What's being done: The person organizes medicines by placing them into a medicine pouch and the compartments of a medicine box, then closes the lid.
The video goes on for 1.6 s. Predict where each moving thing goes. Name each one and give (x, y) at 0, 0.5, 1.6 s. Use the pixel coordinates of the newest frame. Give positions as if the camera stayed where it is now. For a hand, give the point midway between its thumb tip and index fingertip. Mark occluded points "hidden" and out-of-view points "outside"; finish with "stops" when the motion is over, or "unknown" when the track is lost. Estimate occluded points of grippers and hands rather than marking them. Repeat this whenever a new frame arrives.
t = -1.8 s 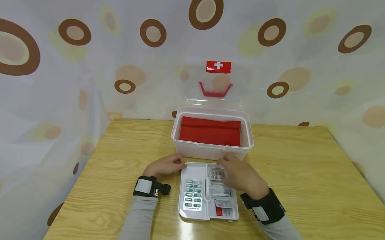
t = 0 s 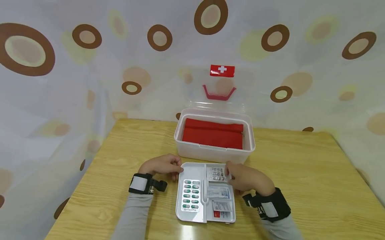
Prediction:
white and blue medicine sachet: (218, 193) (207, 176) hidden
silver blister pack of pills: (218, 175) (207, 157) hidden
white compartment tray: (206, 192) (192, 174) hidden
left hand: (186, 169) (175, 145) unknown
right hand: (230, 178) (222, 163) unknown

